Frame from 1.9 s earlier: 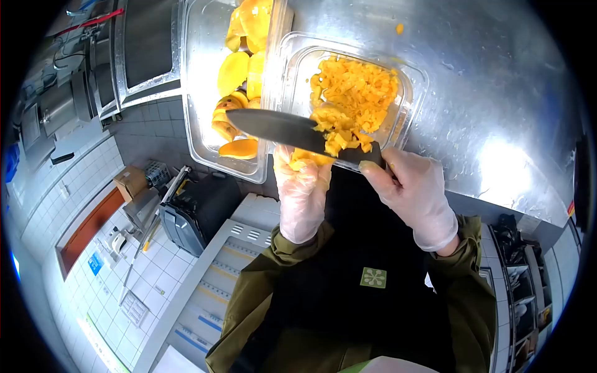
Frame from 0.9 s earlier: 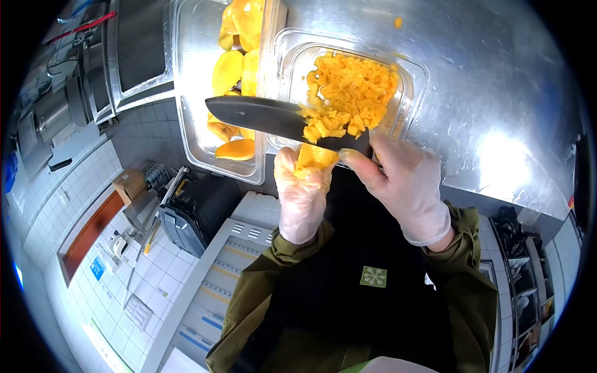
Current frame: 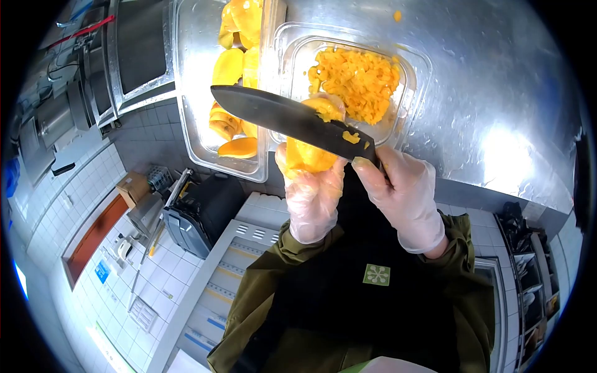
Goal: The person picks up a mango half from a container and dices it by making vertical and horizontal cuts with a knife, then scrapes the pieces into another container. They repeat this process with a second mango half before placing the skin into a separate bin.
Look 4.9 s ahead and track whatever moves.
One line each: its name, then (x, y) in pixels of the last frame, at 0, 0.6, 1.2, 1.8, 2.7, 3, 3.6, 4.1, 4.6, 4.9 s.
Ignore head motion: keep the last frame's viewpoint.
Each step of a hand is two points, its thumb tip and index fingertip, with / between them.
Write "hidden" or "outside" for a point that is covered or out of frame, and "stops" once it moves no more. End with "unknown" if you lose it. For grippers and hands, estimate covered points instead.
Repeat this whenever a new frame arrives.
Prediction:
black kitchen knife: (297, 119) (300, 113) (338, 109) (392, 139) (420, 129) (434, 147) (424, 172) (415, 159) (346, 172) (360, 151)
scraped mango skin: (312, 145) (315, 150) (247, 14) (254, 15) stops
mango half: (228, 67) (228, 67) (228, 67) (228, 67) (228, 67) (224, 65) (217, 60) (209, 55) (284, 69) (311, 81)
left hand: (308, 177)/(292, 129) (304, 178)/(298, 150) (244, 37)/(233, 26) (369, 142)/(354, 89) (241, 37)/(237, 36) (257, 32)/(250, 20) (267, 34)/(264, 14) (203, 60)/(207, 45) (201, 69)/(247, 24) (209, 66)/(284, 40)
right hand: (357, 164)/(382, 167) (365, 159)/(386, 160) (384, 152)/(411, 163) (421, 170)/(443, 169) (444, 199)/(440, 205) (451, 232)/(445, 233) (444, 259)/(441, 260) (444, 242)/(455, 238) (415, 242)/(421, 216) (444, 245)/(428, 227)

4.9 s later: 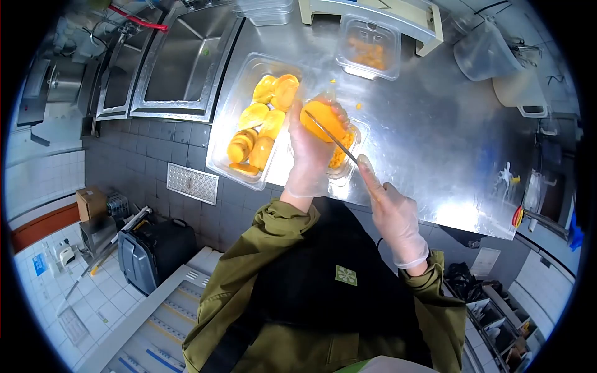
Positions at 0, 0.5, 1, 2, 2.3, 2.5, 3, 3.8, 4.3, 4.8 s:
black kitchen knife: (338, 143) (349, 157) (340, 155) (345, 168) (350, 174) (354, 172) (347, 154) (349, 155) (355, 166) (350, 155)
mango half: (323, 121) (309, 123) (311, 126) (311, 130) (307, 131) (304, 129) (314, 130) (310, 132) (301, 131) (307, 131)
left hand: (297, 102)/(326, 104) (290, 104)/(321, 107) (296, 106)/(325, 106) (300, 110)/(332, 111) (293, 111)/(327, 116) (288, 109)/(324, 114) (297, 111)/(339, 118) stops
right hand: (377, 195)/(363, 164) (388, 204)/(375, 172) (383, 206)/(371, 177) (391, 219)/(377, 191) (392, 221)/(377, 192) (393, 221)/(384, 193) (390, 210)/(378, 178) (392, 215)/(384, 184) (393, 218)/(383, 188) (386, 209)/(376, 180)

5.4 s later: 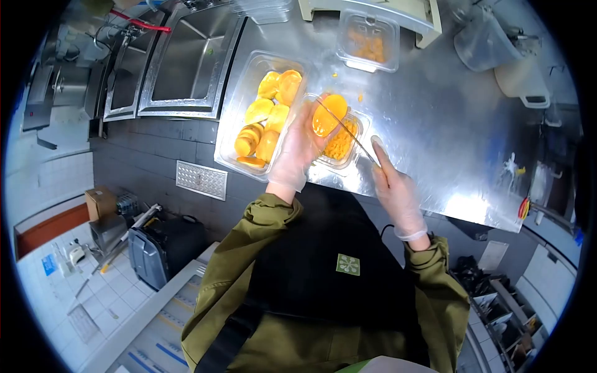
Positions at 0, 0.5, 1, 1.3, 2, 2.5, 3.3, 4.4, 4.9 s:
black kitchen knife: (350, 133) (343, 132) (343, 131) (345, 130) (340, 125) (335, 121) (360, 116) (362, 122) (355, 121)
mango half: (329, 115) (327, 122) (331, 121) (334, 123) (341, 125) (347, 134) (343, 123) (348, 136) (346, 144)
left hand: (306, 104)/(325, 98) (311, 109)/(327, 106) (308, 107)/(334, 104) (315, 106)/(340, 103) (315, 106)/(346, 105) (323, 109)/(355, 113) (324, 105)/(346, 100) (333, 120)/(347, 120) (337, 122)/(353, 123)
right hand: (376, 170)/(377, 143) (358, 164)/(368, 167) (355, 163)/(363, 166) (356, 160)/(364, 164) (352, 161)/(360, 166) (347, 156)/(353, 159) (371, 156)/(377, 161) (371, 160)/(376, 166) (368, 158)/(373, 166)

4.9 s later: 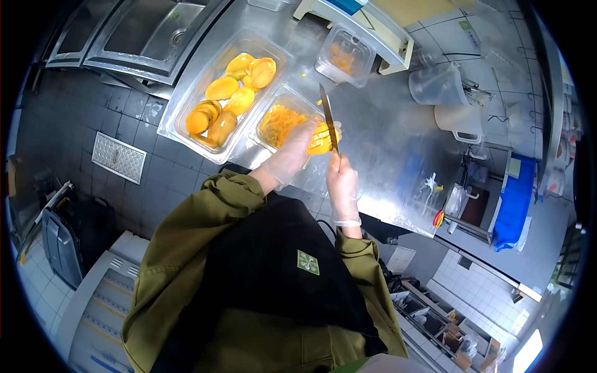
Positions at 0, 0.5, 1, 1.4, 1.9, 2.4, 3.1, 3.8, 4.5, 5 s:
black kitchen knife: (329, 121) (339, 124) (348, 114) (328, 111) (308, 116) (292, 125) (295, 111) (302, 115) (300, 117) (291, 123)
mango half: (322, 139) (326, 137) (319, 129) (307, 128) (291, 123) (293, 122) (297, 126) (299, 129) (296, 124) (295, 124)
left hand: (320, 119)/(331, 123) (324, 116)/(335, 122) (314, 112)/(326, 114) (300, 132)/(303, 127) (282, 126)/(285, 124) (287, 126)/(288, 126) (292, 138)/(290, 139) (297, 144)/(296, 143) (291, 129)/(292, 126) (290, 128)/(291, 124)
right hand: (335, 155)/(336, 163) (342, 153)/(343, 161) (328, 127)/(327, 138) (326, 125)/(317, 129) (327, 142)/(312, 162) (314, 150)/(311, 161) (308, 136)/(310, 149) (317, 139)/(313, 150) (315, 142)/(310, 156) (300, 154)/(300, 159)

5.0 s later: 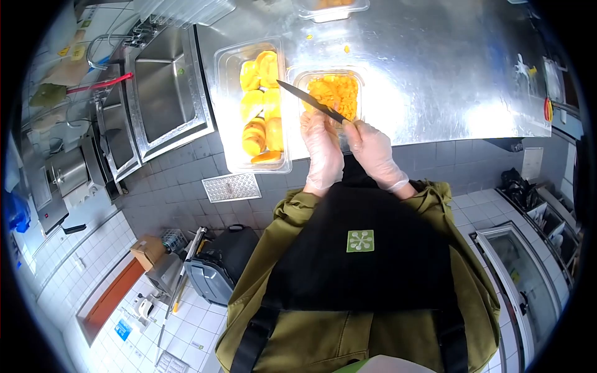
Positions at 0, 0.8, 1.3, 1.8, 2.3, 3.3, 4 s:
black kitchen knife: (316, 104) (324, 84) (326, 88) (328, 80) (322, 79) (310, 90) (312, 109)
mango half: (321, 101) (324, 103) (324, 105) (325, 107) (328, 110) (323, 106) (323, 113)
left hand: (319, 110)/(317, 103) (329, 111)/(327, 101) (324, 114)/(325, 106) (329, 119)/(329, 108) (326, 125)/(327, 116) (325, 117)/(325, 114) (332, 129)/(331, 128)
right hand: (345, 129)/(352, 130) (354, 114)/(355, 112) (358, 113)/(358, 116) (359, 104)/(365, 113) (350, 98)/(365, 111) (342, 106)/(359, 116) (348, 117)/(363, 128)

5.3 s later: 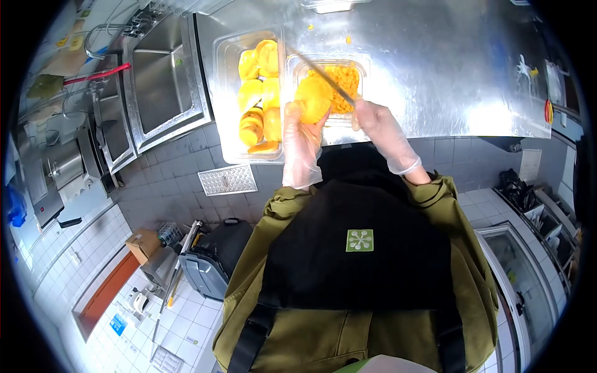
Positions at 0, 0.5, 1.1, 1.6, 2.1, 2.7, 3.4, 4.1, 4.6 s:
black kitchen knife: (328, 80) (305, 98) (324, 70) (318, 71) (324, 81) (320, 95) (320, 93) (314, 85) (307, 86)
mango half: (313, 98) (312, 95) (314, 98) (331, 107) (322, 92) (322, 84) (321, 91) (317, 102) (317, 103)
left hand: (296, 104)/(299, 92) (305, 108)/(302, 89) (310, 113)/(305, 101) (322, 100)/(322, 89) (311, 95)/(318, 87) (321, 91)/(317, 80) (327, 100)/(318, 84) (318, 108)/(313, 96) (321, 105)/(314, 90)
right hand: (357, 102)/(359, 126) (339, 117)/(354, 121) (340, 102)/(337, 103) (343, 104)/(341, 101) (365, 102)/(367, 114) (357, 115)/(364, 119) (355, 112)/(367, 116) (348, 106)/(358, 115) (337, 108)/(351, 114)

